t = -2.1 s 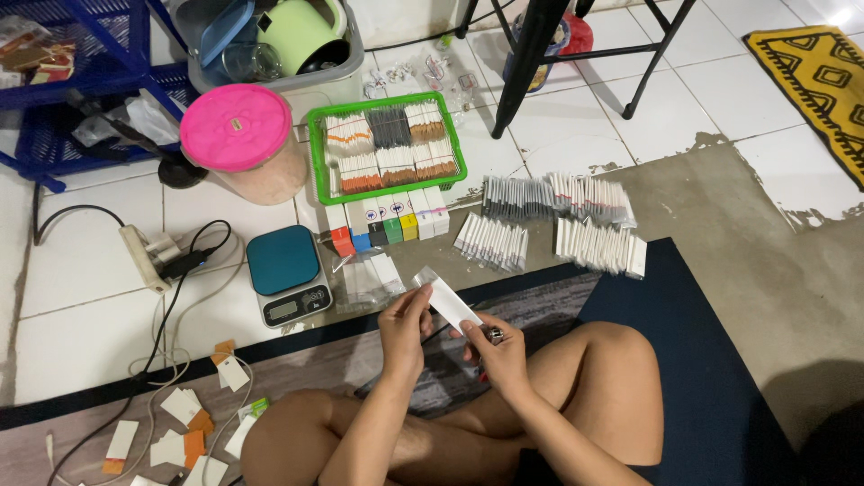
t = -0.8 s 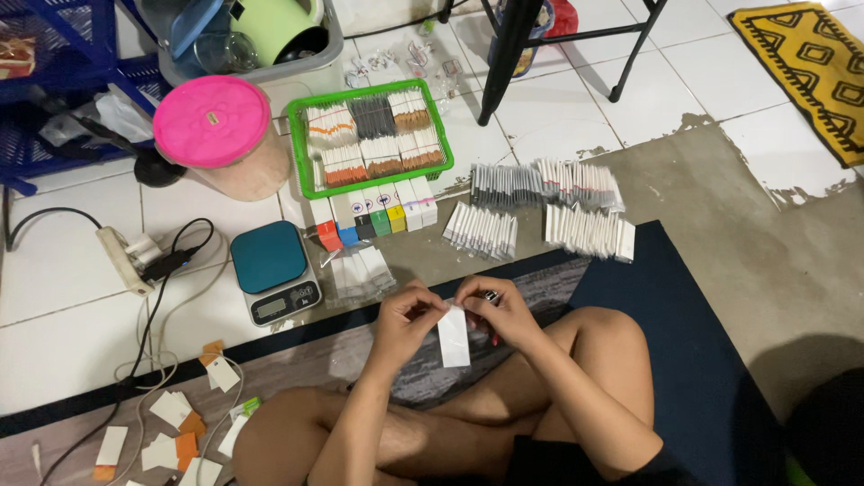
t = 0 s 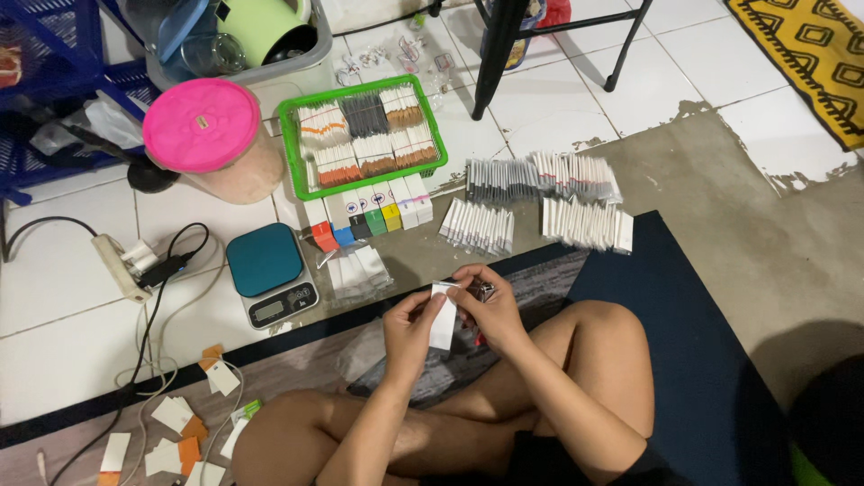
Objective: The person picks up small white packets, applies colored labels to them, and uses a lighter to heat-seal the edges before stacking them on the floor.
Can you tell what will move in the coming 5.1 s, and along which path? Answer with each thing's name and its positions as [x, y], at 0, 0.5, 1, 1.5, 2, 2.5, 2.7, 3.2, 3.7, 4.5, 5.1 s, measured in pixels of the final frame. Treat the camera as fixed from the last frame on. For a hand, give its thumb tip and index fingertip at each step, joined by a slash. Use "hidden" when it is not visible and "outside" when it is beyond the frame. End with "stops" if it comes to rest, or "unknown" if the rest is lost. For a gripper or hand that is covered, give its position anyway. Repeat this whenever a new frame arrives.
small red and white stapler: [485, 300] [496, 275] [481, 295] [473, 298] [497, 277] [496, 304] [500, 312] [525, 283] [528, 242] [494, 264] [458, 287]
white packet in clear sleeve: [443, 316] [443, 314] [442, 313] [444, 314] [451, 317] [450, 317] [446, 306] [512, 249] [517, 247] [523, 243] [523, 243]
white packet in clear sleeve: hidden hidden hidden hidden hidden hidden hidden hidden hidden [366, 267] [413, 280]
left hand: [448, 296]/[445, 293] [443, 297]/[438, 293] [455, 302]/[453, 303] [454, 304]/[455, 305] [452, 303]/[447, 300] [456, 311]/[452, 299] [451, 311]/[459, 310] [470, 313]/[436, 283] [494, 333]/[481, 302] [460, 324]/[440, 361] [412, 270]/[401, 265]
right hand: [448, 290]/[454, 277] [508, 243]/[493, 259] [507, 256]/[485, 284] [502, 257]/[484, 286] [522, 238]/[505, 265] [461, 294]/[463, 293] [470, 294]/[475, 281] [520, 258]/[518, 258] [519, 241]/[521, 235] [374, 282]/[373, 254] [436, 282]/[433, 276]

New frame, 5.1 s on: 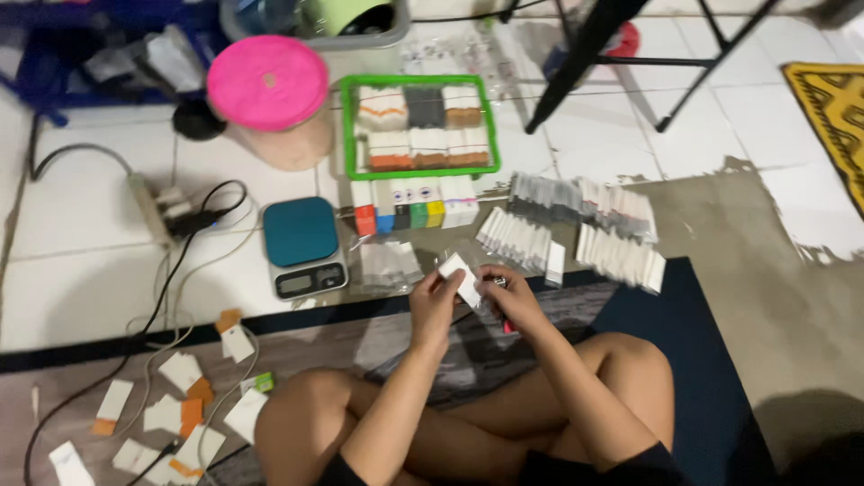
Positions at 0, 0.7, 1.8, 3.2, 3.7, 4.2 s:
small red and white stapler: [502, 294] [528, 316] [546, 315] [564, 316] [570, 320] [574, 323]
white packet in clear sleeve: [460, 279] [481, 286] [501, 295] [505, 296] [513, 311] [517, 314]
left hand: [465, 269]/[451, 262] [474, 281]/[456, 266] [471, 280]/[466, 277] [478, 288]/[479, 291] [496, 299]/[493, 292] [502, 307]/[498, 296]
right hand: [481, 286]/[478, 278] [499, 295]/[506, 302] [514, 299]/[520, 289] [535, 293]/[537, 284] [535, 303]/[538, 297] [548, 301]/[543, 299]

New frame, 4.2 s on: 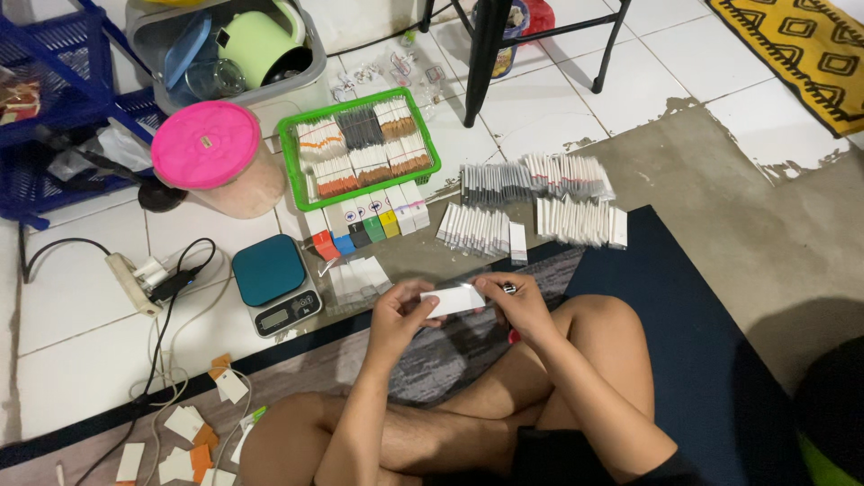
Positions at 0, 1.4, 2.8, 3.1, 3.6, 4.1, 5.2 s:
small red and white stapler: [509, 296] [504, 303] [486, 317] [482, 319] [477, 323] [478, 325] [484, 301]
white packet in clear sleeve: [454, 300] [443, 303] [439, 293] [436, 293] [431, 295] [433, 296] [455, 334]
left hand: [435, 297]/[432, 287] [449, 306]/[443, 298] [414, 281]/[415, 292] [412, 282]/[409, 291] [407, 286]/[407, 293] [408, 286]/[410, 292] [445, 308]/[442, 303]
right hand: [479, 281]/[476, 280] [461, 313]/[462, 299] [452, 305]/[450, 296] stops

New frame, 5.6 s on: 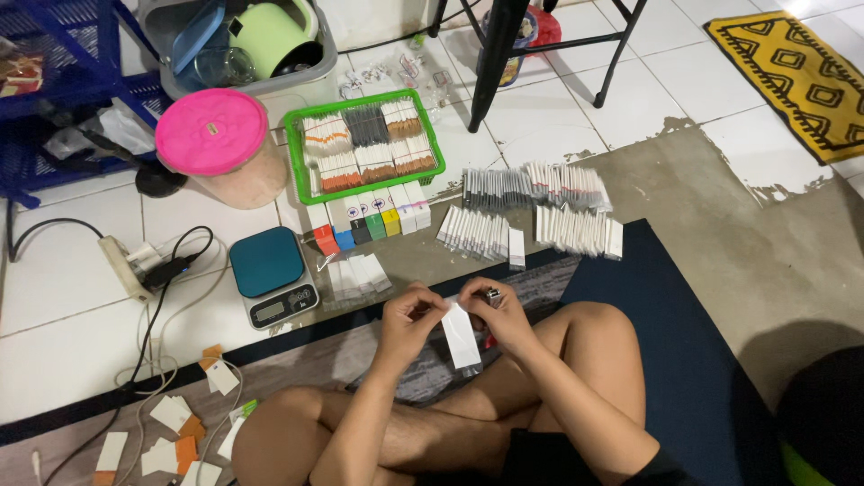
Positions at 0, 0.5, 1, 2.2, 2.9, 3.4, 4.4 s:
small red and white stapler: [493, 301] [487, 295] [486, 297] [493, 285] [484, 295] [480, 289] [524, 245]
white packet in clear sleeve: [460, 336] [450, 315] [446, 312] [450, 310] [449, 313] [455, 330] [520, 232]
left hand: [447, 301]/[446, 301] [417, 285]/[432, 278] [456, 294]/[451, 290] [454, 296]/[452, 297] [462, 303]/[462, 304] [465, 325]/[472, 311] [466, 308]/[451, 286]
right hand: [458, 299]/[460, 298] [456, 288]/[465, 284] [458, 285]/[467, 284] [514, 251]/[502, 269] [504, 261]/[489, 286] [500, 253]/[488, 273] [514, 247]/[527, 241]

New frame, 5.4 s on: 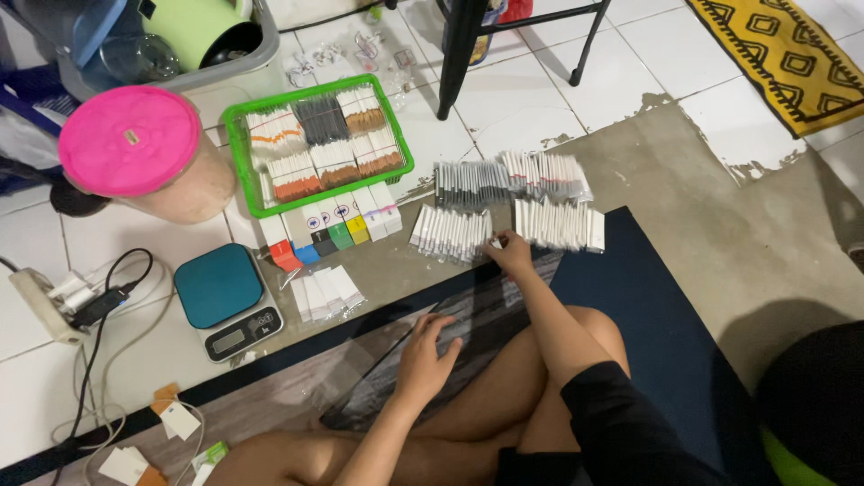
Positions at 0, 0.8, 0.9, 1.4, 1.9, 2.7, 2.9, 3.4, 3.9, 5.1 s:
small red and white stapler: [497, 244] [510, 246] [501, 250] [492, 248] [473, 246] [430, 287] [417, 299] [465, 311] [460, 317] [516, 340]
white packet in clear sleeve: hidden hidden hidden hidden hidden [346, 282] [371, 301] [405, 312] [408, 316] [451, 346]
left hand: [458, 336]/[454, 320] [463, 344]/[457, 325] [463, 344]/[457, 326] [461, 345]/[455, 329] [475, 356]/[464, 371] [382, 309]/[367, 301] [350, 297]/[304, 289] [382, 303]/[380, 299] [378, 306]/[379, 308] [429, 337]/[432, 330]
right hand: [486, 245]/[495, 238] [499, 251]/[513, 236] [496, 256]/[508, 242] [478, 250]/[489, 242] [459, 244]/[473, 230] [366, 291]/[371, 280] [395, 303]/[391, 296] [432, 312]/[436, 312] [425, 303]/[431, 308] [478, 331]/[470, 322]

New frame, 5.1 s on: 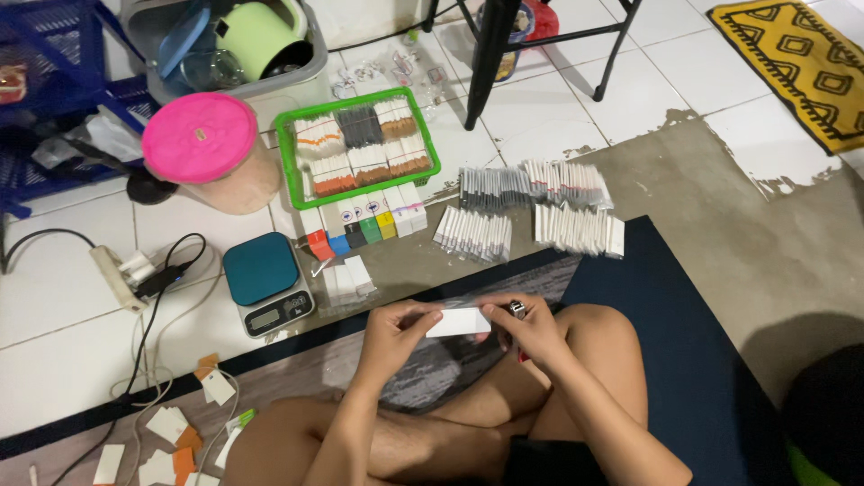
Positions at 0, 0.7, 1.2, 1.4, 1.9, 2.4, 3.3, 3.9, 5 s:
small red and white stapler: [518, 319] [528, 328] [497, 319] [488, 322] [478, 334] [469, 339] [472, 340] [480, 304] [479, 304]
white packet in clear sleeve: [458, 321] [469, 341] [439, 307] [437, 308] [433, 307] [424, 310] [425, 303] [442, 334] [440, 321]
left hand: [438, 312]/[441, 306] [457, 348]/[460, 343] [445, 306]/[436, 329] [445, 307]/[437, 325] [412, 294]/[418, 299] [388, 295]/[393, 299] [399, 293]/[400, 291] [440, 306]/[437, 302] [447, 304]/[441, 300]
right hand: [483, 309]/[477, 301] [491, 340]/[487, 328] [457, 316]/[465, 289] [454, 318]/[450, 309] [445, 319]/[444, 313] [435, 320]/[436, 312] [447, 320]/[446, 305] [438, 309]/[437, 297] [445, 293]/[451, 283]

